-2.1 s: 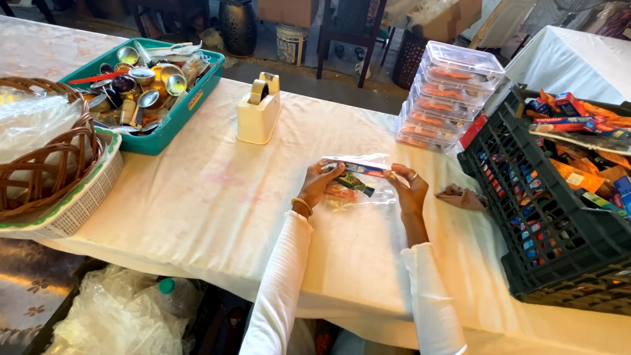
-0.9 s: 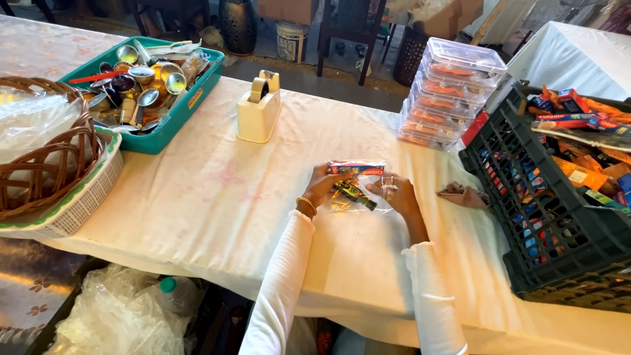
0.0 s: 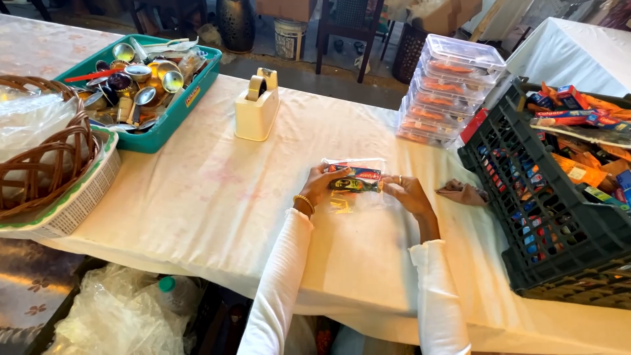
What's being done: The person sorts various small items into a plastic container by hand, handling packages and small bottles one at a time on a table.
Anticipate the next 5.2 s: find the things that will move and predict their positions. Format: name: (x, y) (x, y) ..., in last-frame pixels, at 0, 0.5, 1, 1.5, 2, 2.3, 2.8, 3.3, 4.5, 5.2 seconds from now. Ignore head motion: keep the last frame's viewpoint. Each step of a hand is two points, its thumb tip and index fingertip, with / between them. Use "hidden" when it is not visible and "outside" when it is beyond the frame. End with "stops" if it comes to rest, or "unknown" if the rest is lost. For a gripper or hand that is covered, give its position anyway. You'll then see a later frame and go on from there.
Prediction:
clear plastic pouch with toothpaste and small bottle: (355, 181) (353, 181) (356, 179) (356, 177) (340, 155) (334, 148) (327, 149) (331, 151) (347, 171) (352, 181)
small orange packet: (342, 189) (342, 189) (342, 189) (342, 189) (342, 189) (338, 185) (365, 176) (397, 162) (365, 184) (350, 197)
left hand: (348, 168)/(345, 164) (344, 166)/(341, 166) (348, 165)/(346, 165) (350, 173)/(347, 166) (332, 155)/(330, 153) (317, 149)/(315, 148) (309, 147)/(306, 147) (314, 152)/(312, 151) (338, 161)/(333, 159) (348, 171)/(339, 162)
right hand: (384, 186)/(381, 184) (378, 195)/(371, 188) (382, 185)/(381, 174) (378, 179)/(383, 169) (391, 172)/(389, 165) (345, 198)/(348, 179) (366, 182)/(371, 176) (409, 166)/(410, 168) (384, 177)/(383, 171) (372, 195)/(373, 187)

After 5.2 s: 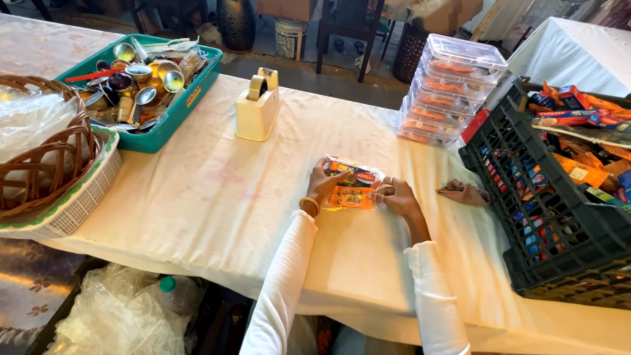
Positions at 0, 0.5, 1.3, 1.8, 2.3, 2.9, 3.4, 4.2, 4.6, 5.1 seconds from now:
clear plastic pouch with toothpaste and small bottle: (353, 181) (349, 183) (355, 182) (359, 184) (348, 185) (347, 184) (364, 185) (369, 162) (374, 169) (377, 173)
small orange packet: (351, 197) (345, 198) (360, 202) (359, 201) (342, 198) (340, 197) hidden hidden hidden (362, 179)
left hand: (349, 171)/(340, 162) (324, 163)/(316, 147) (369, 189)/(352, 160) (372, 208)/(363, 162) (322, 164)/(316, 164) (316, 165)/(314, 160) (378, 194)/(371, 165) (361, 171)/(366, 157) (363, 175)/(371, 165) (358, 163)/(366, 153)
right hand: (373, 195)/(374, 187) (368, 198)/(368, 189) (376, 183)/(389, 168) (374, 183)/(379, 174) (377, 184)/(382, 185) (374, 186)/(383, 187) (377, 177)/(377, 188) (418, 162)/(412, 159) (394, 165)/(401, 156) (399, 167)/(405, 163)

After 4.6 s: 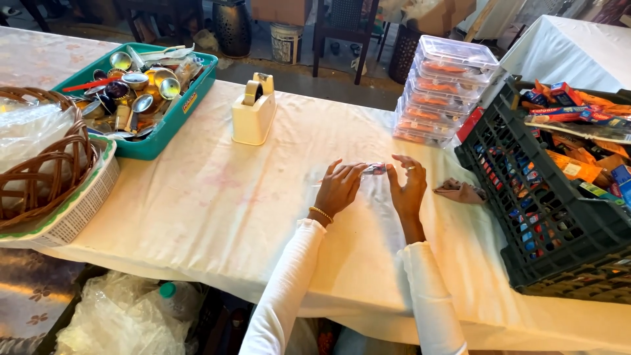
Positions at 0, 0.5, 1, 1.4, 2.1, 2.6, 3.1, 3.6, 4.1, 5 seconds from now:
clear plastic pouch with toothpaste and small bottle: (370, 170) (372, 173) (375, 182) (372, 181) (373, 181) (371, 180) (371, 179) (368, 177) stops
left hand: (359, 176)/(366, 165) (353, 163)/(360, 153) (353, 158)/(355, 155) (350, 157)/(353, 155) (359, 162)/(354, 155) (352, 160)/(350, 153) (353, 158)/(352, 152) (350, 157)/(350, 150) (349, 156)/(352, 155) (335, 148)/(336, 164)
right hand: (389, 165)/(396, 156) (395, 167)/(401, 163) (417, 167)/(426, 160) (406, 165)/(402, 162) (407, 164)/(413, 159) (400, 169)/(395, 160) (406, 165)/(402, 157) (403, 163)/(400, 158) (403, 165)/(400, 161) (394, 173)/(395, 173)

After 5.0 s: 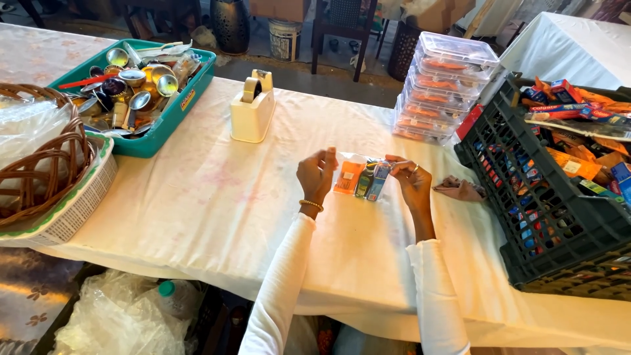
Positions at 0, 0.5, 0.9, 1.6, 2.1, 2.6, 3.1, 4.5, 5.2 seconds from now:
clear plastic pouch with toothpaste and small bottle: (363, 177) (361, 176) (361, 176) (361, 176) (364, 170) (365, 176) (370, 163) (361, 168) (361, 168)
left hand: (333, 147)/(335, 163) (337, 149)/(340, 155) (339, 151)/(339, 152) (343, 155)/(339, 153) (344, 153)/(326, 134) (343, 156)/(343, 152) (340, 163)/(344, 161) (339, 184)/(341, 184) (366, 177)/(371, 179)
right hand: (392, 172)/(394, 172) (391, 172)/(394, 173) (400, 169)/(396, 172) (385, 169)/(404, 170) (390, 170)/(400, 154) (397, 169)/(402, 166) (396, 169)/(399, 170) (394, 203)/(396, 192) outside

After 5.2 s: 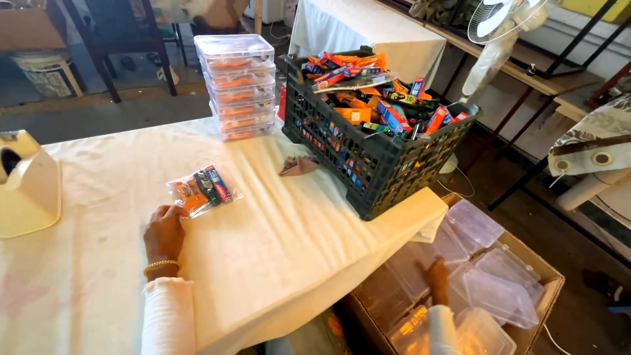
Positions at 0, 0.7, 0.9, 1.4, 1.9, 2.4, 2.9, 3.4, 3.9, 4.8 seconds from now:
clear plastic box with hinged lid: (416, 264) (428, 235) (288, 208) (154, 205) (148, 207) (140, 213) (142, 217) (144, 215) (174, 222) (163, 219)
left hand: (178, 215)/(184, 214) (142, 233)/(148, 231) (130, 238)/(136, 232) (160, 231)/(89, 209) (136, 230)/(86, 210) (130, 229)/(80, 211) (130, 228)/(79, 212) (135, 229)/(85, 209) (142, 253)/(111, 204) (136, 248)/(101, 206)
right hand: (414, 259)/(438, 253) (430, 245)/(468, 236) (297, 232)/(322, 199) (175, 222)/(160, 212) (181, 214)/(190, 179) (175, 224)/(181, 193) (183, 222)/(191, 201) (181, 217)/(183, 197) (214, 181)/(224, 184) (202, 184)/(193, 178)

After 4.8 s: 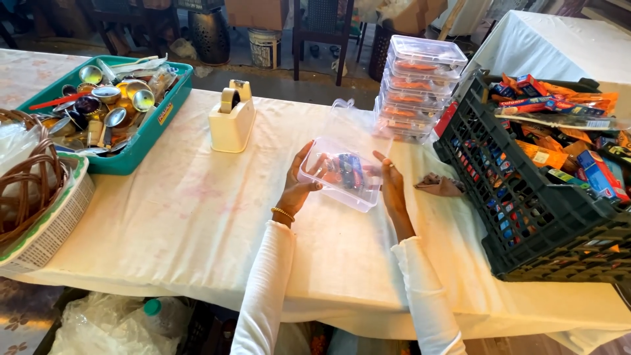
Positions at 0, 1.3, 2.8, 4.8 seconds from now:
clear plastic pouch with toothpaste and small bottle: (346, 172) (346, 172) (406, 149) (352, 197)
small orange packet: (331, 174) (331, 174) (391, 151) (356, 206)
clear plastic box with hinged lid: (342, 175) (326, 163) (349, 189) (349, 189)
left hand: (324, 186)/(312, 144) (294, 164)/(292, 159) (316, 173)/(312, 168) (351, 204)/(344, 192)
right hand: (384, 160)/(375, 152) (357, 185)/(369, 196) (428, 165)/(440, 166) (374, 184)/(380, 177)

